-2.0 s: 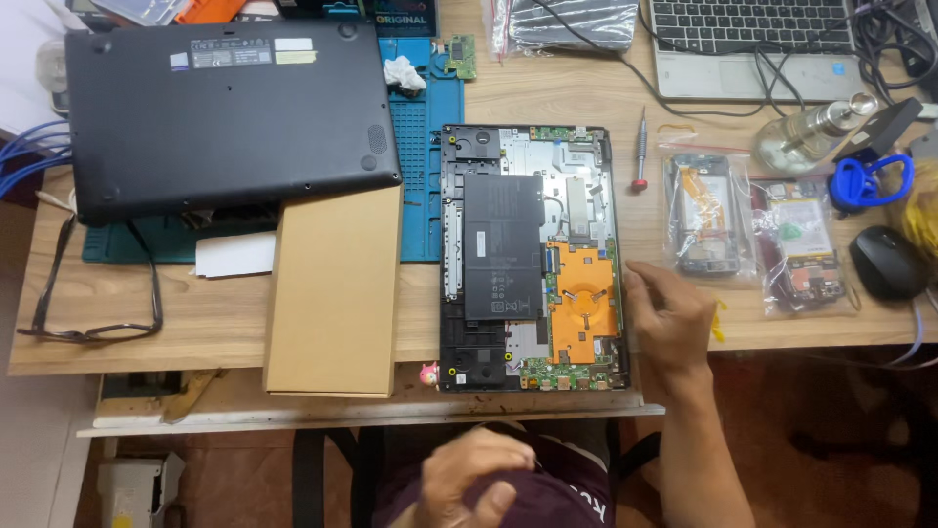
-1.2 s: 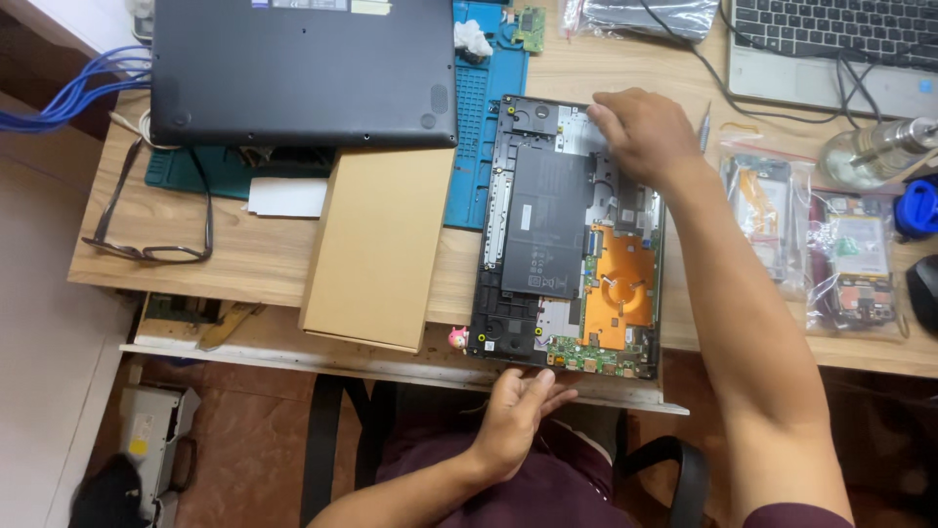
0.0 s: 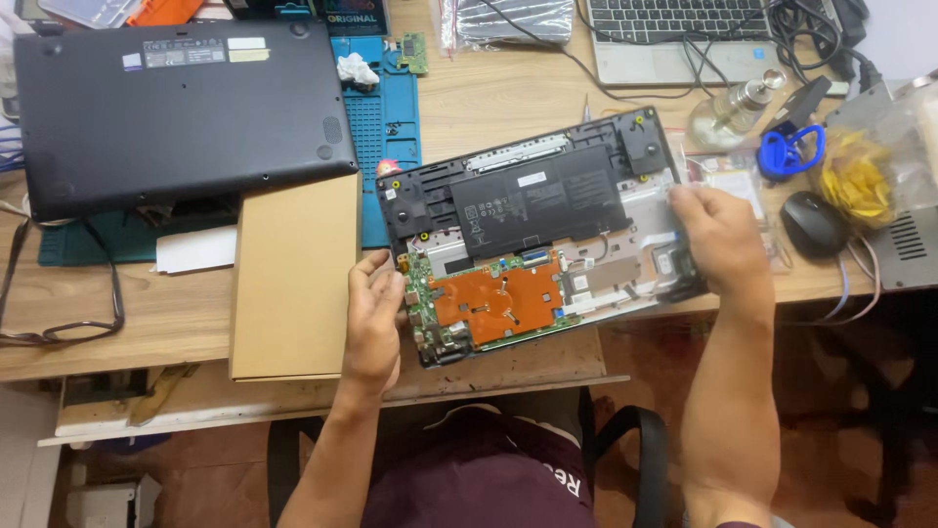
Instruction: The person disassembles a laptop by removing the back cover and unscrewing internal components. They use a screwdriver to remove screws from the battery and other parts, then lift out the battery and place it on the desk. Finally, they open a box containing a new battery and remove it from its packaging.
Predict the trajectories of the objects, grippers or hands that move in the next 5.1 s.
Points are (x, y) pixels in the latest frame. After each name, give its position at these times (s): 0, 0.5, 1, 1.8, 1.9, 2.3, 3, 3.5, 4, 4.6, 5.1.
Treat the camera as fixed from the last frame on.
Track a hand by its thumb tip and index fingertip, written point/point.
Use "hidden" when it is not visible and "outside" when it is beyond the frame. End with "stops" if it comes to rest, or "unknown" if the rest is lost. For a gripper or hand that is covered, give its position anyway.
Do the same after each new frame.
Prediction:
open laptop with exposed battery and motherboard: (536, 235) (515, 262) (503, 267) (499, 255) (499, 254) (499, 259) (559, 214) (556, 234) (552, 249) (468, 259) (511, 271)
flat brown cardboard box: (298, 277) (289, 277) (280, 270) (265, 269) stops
left hand: (397, 284)/(391, 264) (411, 282)/(376, 258) (400, 284)/(367, 259) (386, 273)/(363, 245) (390, 272)/(363, 247) (403, 264)/(364, 243) (329, 222)/(347, 203) (325, 255)/(338, 223) (322, 266)/(337, 230) (325, 267)/(339, 239) (324, 267)/(342, 240)
right hand: (678, 199)/(698, 236) (630, 256)/(634, 265) (616, 261)/(627, 265) (609, 251)/(625, 257) (608, 252)/(627, 262) (608, 249)/(630, 258) (715, 244)/(702, 253) (696, 252)/(720, 227) (703, 267)/(715, 218) (359, 255)/(335, 183) (304, 226)/(303, 218)

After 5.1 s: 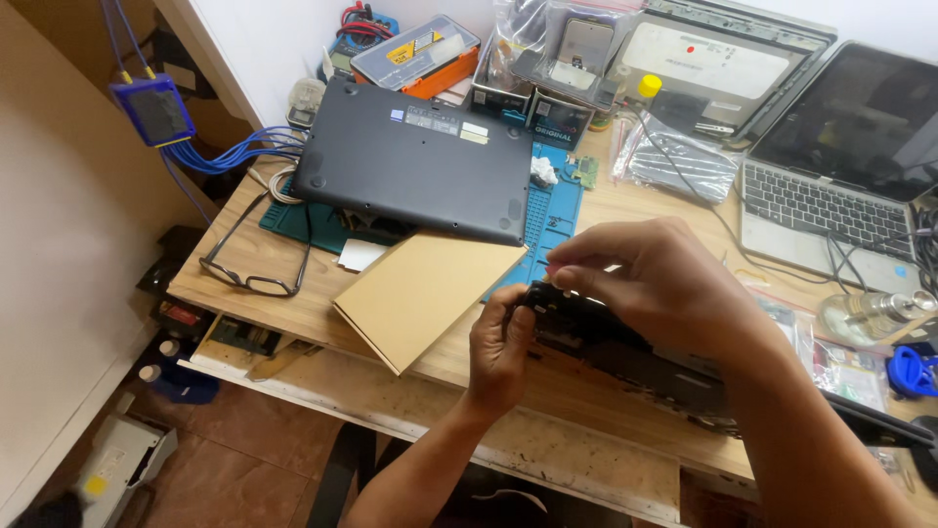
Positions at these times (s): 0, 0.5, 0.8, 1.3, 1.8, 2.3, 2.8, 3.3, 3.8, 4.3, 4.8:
open laptop with exposed battery and motherboard: (689, 381) (667, 384) (547, 344) (536, 347) (695, 385) (695, 368) (657, 344) (648, 351) (645, 356) (637, 356) (640, 367)
left hand: (526, 318)/(539, 302) (524, 336)/(540, 320) (520, 348)/(539, 333) (514, 347)/(536, 335) (527, 347)/(542, 333) (538, 316)/(551, 305) (542, 297)/(547, 284) (559, 307)/(543, 292) (562, 326)/(525, 299) (555, 323)/(521, 296) (557, 321)/(527, 307)
right hand: (560, 286)/(552, 280) (567, 309)/(554, 310) (564, 335)/(551, 328) (569, 346)/(559, 328) unknown

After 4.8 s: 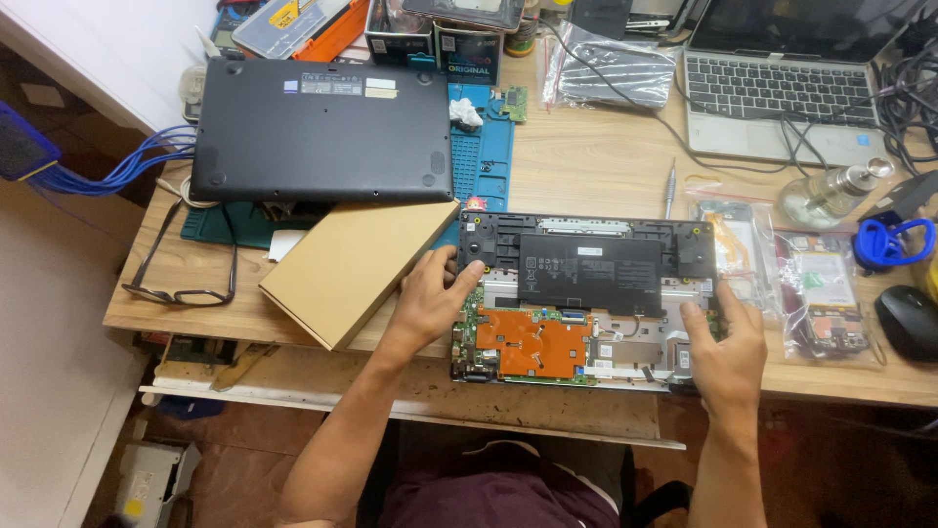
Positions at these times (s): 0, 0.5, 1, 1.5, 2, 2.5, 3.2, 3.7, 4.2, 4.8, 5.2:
small silver screwdriver with red cap: (670, 191) (670, 191) (670, 191) (675, 181) (699, 132) (729, 260) (719, 257) (676, 228) (779, 266) (725, 378) (767, 413)
left hand: (485, 272)/(461, 263) (485, 276)/(458, 256) (473, 287)/(452, 248) (477, 282)/(455, 246) (463, 277)/(450, 244) (465, 275)/(459, 245) (478, 268)/(462, 240) (476, 267)/(461, 242) (470, 273)/(454, 243) (463, 253)/(459, 247) (456, 262)/(458, 253)
right hand: (688, 310)/(723, 291) (678, 305)/(723, 283) (690, 310)/(719, 290) (677, 208)/(692, 199) (698, 153)/(692, 135) (726, 271)/(733, 259) (704, 254)/(706, 253) (685, 236)/(682, 223) (772, 285)/(801, 267) (706, 391)/(726, 373) (746, 400)/(743, 373)

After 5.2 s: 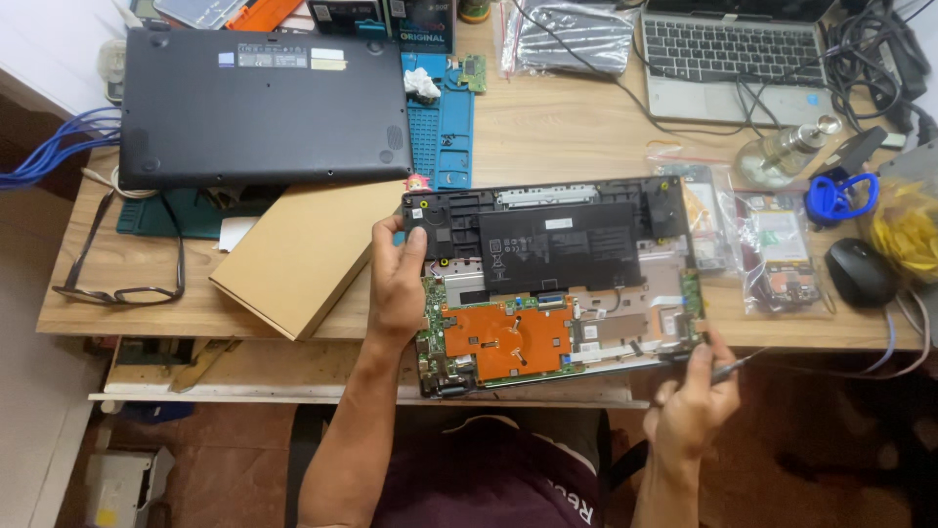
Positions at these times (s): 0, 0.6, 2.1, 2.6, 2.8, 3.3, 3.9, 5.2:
open laptop with exposed battery and motherboard: (551, 286) (553, 218) (525, 325) (518, 307) (518, 300) (529, 282) (520, 276) (523, 277)
small silver screwdriver with red cap: (728, 368) (662, 293) (701, 338) (689, 344) (687, 344) (694, 329) (673, 331) (632, 267)
left hand: (417, 240)/(420, 232) (398, 321)/(391, 295) (527, 395)/(554, 402) (519, 385)/(535, 372) (506, 381)/(521, 371) (531, 352)/(556, 381) (518, 352)/(543, 381) (578, 338)/(572, 290)
right hand: (709, 357)/(705, 332) (640, 304)/(662, 260) (679, 354)/(679, 330) (665, 356)/(666, 335) (662, 351)/(672, 326) (670, 331)/(673, 319) (654, 336)/(655, 333) (621, 273)/(626, 269)

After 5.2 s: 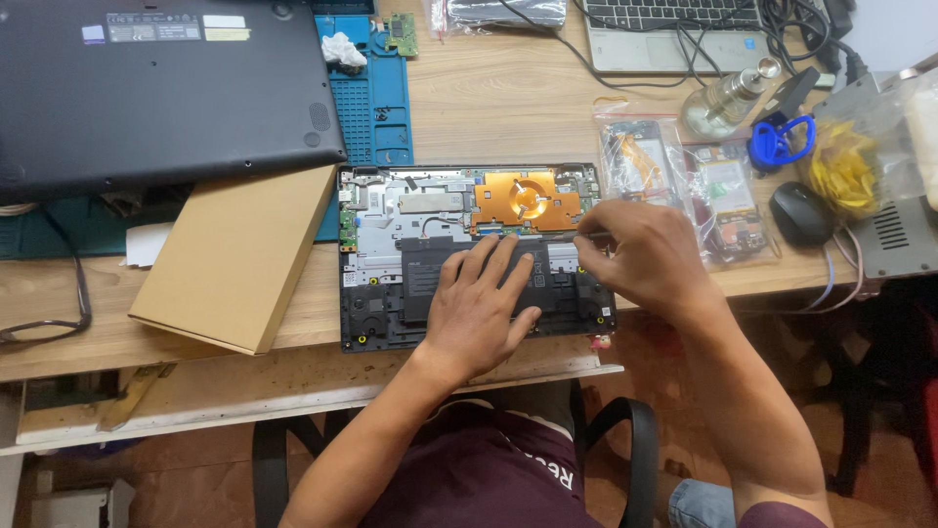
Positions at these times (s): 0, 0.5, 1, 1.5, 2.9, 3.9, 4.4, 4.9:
small silver screwdriver with red cap: (589, 238) (545, 232) (548, 225) (551, 237) (552, 241) (553, 238) (564, 232) (574, 228)
left hand: (540, 317)/(530, 267) (541, 322)/(531, 270) (542, 323)/(530, 272) (546, 323)/(531, 272) (563, 262)/(552, 183) (569, 245)/(548, 175) (543, 246)/(540, 192) (534, 260)/(539, 231)
right hand: (579, 245)/(583, 240) (561, 227)/(555, 228) (559, 230)/(559, 232) (562, 233)/(579, 242) (566, 232)/(552, 215) (566, 238)/(561, 216) (578, 239)/(557, 216) (587, 237)/(585, 224)

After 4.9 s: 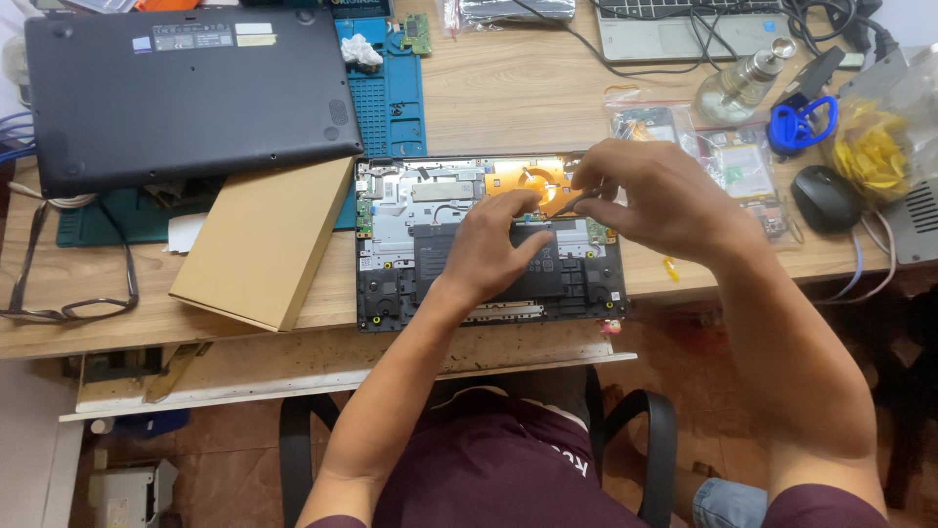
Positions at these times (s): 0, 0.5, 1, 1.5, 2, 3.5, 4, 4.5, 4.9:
small silver screwdriver with red cap: (575, 202) (590, 208) (601, 277) (603, 279) (590, 281) hidden (573, 280) (578, 282) (582, 283)
left hand: (539, 238)/(544, 210) (494, 137)/(488, 148) (450, 102)/(441, 117) (540, 264)/(542, 219) (536, 312)/(538, 267) (587, 295)/(599, 233) (578, 295)/(587, 226) (590, 300)/(589, 231) (595, 305)/(595, 229)
right hand: (587, 211)/(585, 198) (606, 217)/(605, 210) (605, 287)/(618, 286) (604, 285)/(610, 281) (601, 287)/(607, 281) (596, 286)/(581, 250) (598, 294)/(591, 268) stops

